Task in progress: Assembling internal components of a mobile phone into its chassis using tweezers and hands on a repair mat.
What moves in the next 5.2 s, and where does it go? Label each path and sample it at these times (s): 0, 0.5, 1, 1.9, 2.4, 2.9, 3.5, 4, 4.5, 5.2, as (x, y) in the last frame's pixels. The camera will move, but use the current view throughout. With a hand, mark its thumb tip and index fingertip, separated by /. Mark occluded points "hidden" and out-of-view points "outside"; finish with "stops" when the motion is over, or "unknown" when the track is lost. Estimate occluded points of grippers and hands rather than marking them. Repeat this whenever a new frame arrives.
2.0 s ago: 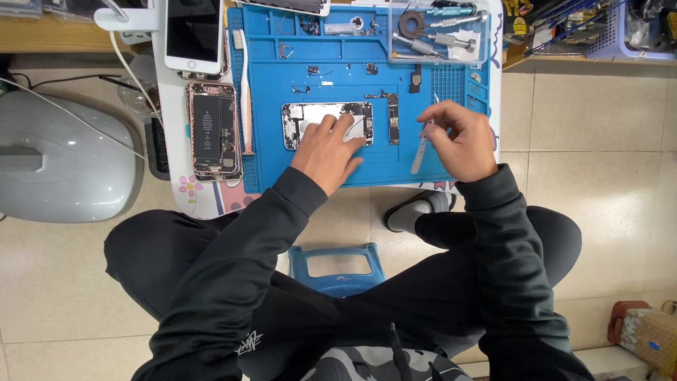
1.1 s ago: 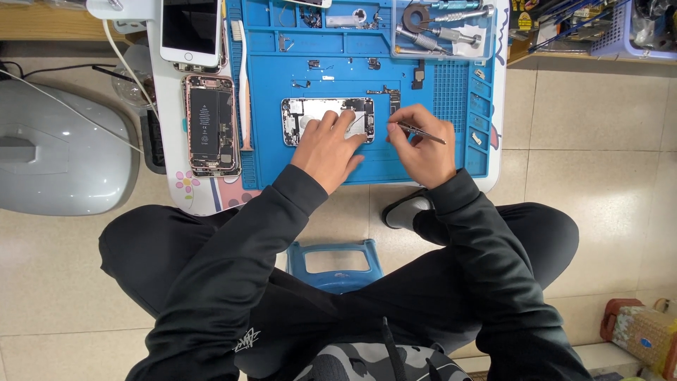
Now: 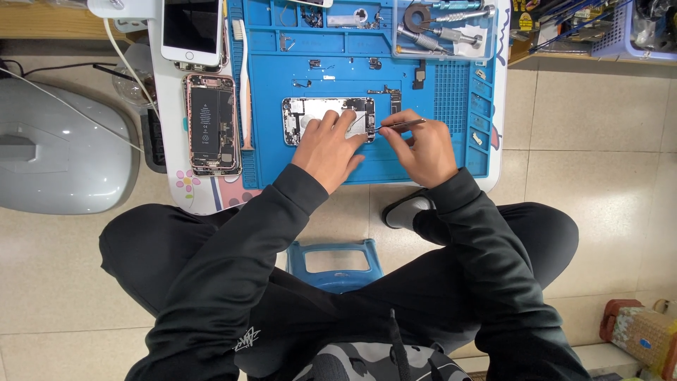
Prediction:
metal tweezers: (400, 125) (395, 130) (393, 132) (389, 134) (388, 136) (389, 136) (391, 132) (411, 118) (421, 107) (408, 131)
left hand: (362, 154)/(363, 138) (364, 153)/(364, 138) (363, 150)/(360, 137) (359, 145)/(360, 138) (354, 146)/(358, 138) (353, 148)/(361, 138) (354, 148)/(362, 137) (362, 132)/(363, 126) (353, 123)/(358, 121) (349, 117)/(356, 113)
right hand: (387, 128)/(383, 124) (387, 133)/(383, 127) (384, 134)/(381, 129) (383, 137)/(378, 131) (382, 137)/(378, 133) (381, 137)/(376, 134) (385, 134)/(379, 131) (391, 126)/(386, 129) (394, 111)/(391, 113) (377, 120)/(371, 126)

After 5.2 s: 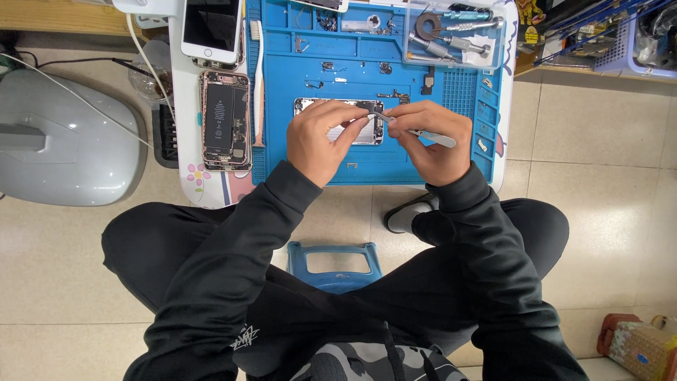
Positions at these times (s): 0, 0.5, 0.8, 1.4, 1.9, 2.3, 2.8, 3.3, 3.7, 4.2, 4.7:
metal tweezers: (419, 131) (417, 130) (413, 121) (347, 154) (340, 152) (338, 153) (338, 154) (424, 124) (440, 129) (453, 134) (450, 118)
left hand: (361, 116)/(368, 113) (361, 118)/(367, 110) (341, 120)/(356, 98) (319, 139)/(321, 127) (316, 138)/(326, 121) (318, 138)/(329, 118) (319, 136)/(331, 118) (330, 136)/(337, 118) (377, 144)/(373, 143) (376, 144)/(373, 138) (375, 149)/(372, 139)
right hand: (389, 120)/(384, 125) (387, 120)/(383, 124) (389, 115)/(385, 115) (332, 158)/(330, 156) (327, 158)/(325, 155) (327, 157)/(325, 155) (325, 160)/(325, 156) (409, 125)/(403, 121) (461, 136)/(459, 119) (455, 152)/(450, 122) (476, 50)/(477, 43)

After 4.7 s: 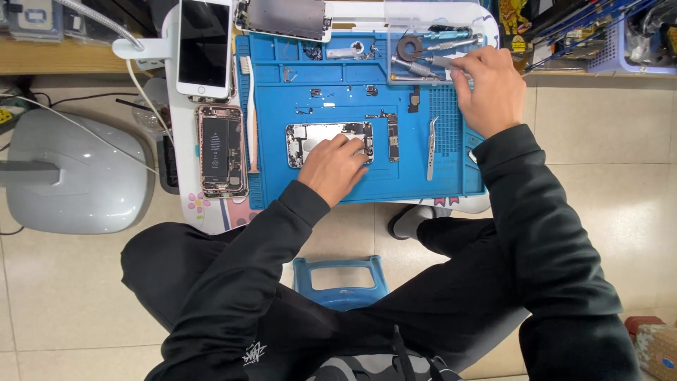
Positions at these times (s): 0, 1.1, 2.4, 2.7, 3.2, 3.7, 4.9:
silver precision screwdriver: (449, 65) (412, 150) (384, 150) (384, 149) (384, 149) (379, 155) (377, 155)
right hand: (454, 71)/(455, 64) (399, 151)/(402, 146) (373, 158)/(371, 150) (373, 158)/(373, 149) (374, 158)/(371, 149) (368, 158)/(371, 152) (374, 159)/(376, 159)

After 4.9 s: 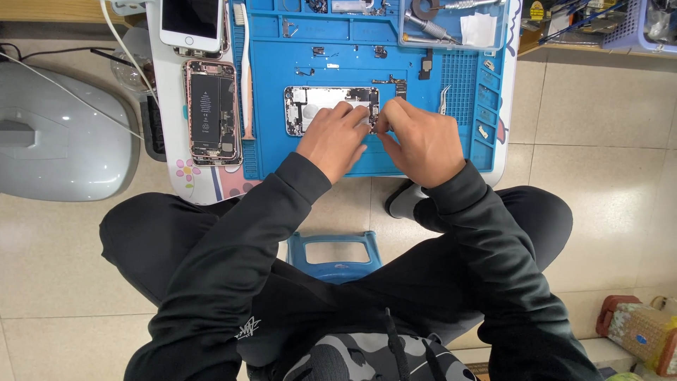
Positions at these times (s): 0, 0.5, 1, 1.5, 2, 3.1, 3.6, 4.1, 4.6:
silver precision screwdriver: (385, 124) (382, 123) (379, 124) (378, 121) (377, 123) (382, 123) (380, 126) (386, 128) (503, 58)
right hand: (382, 129)/(385, 128) (381, 128)/(383, 127) (382, 122)/(378, 120) (386, 118)/(381, 112) (386, 117)/(381, 112) (377, 124)/(377, 108) (383, 131)/(374, 121) (391, 131)/(381, 124) (471, 47)/(488, 45)

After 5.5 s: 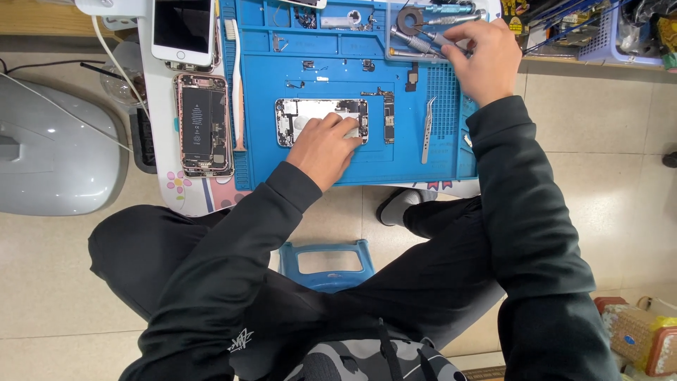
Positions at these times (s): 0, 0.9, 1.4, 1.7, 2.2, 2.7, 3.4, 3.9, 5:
metal tweezers: (427, 131) (452, 140) (457, 142) (467, 130) (430, 137) (407, 140) (394, 143) (390, 143) (389, 142)
right hand: (445, 43)/(449, 36) (438, 134)/(437, 108) (433, 125)/(443, 115) (425, 113)/(415, 123) (391, 133)/(387, 127) (377, 138)/(374, 137) stops

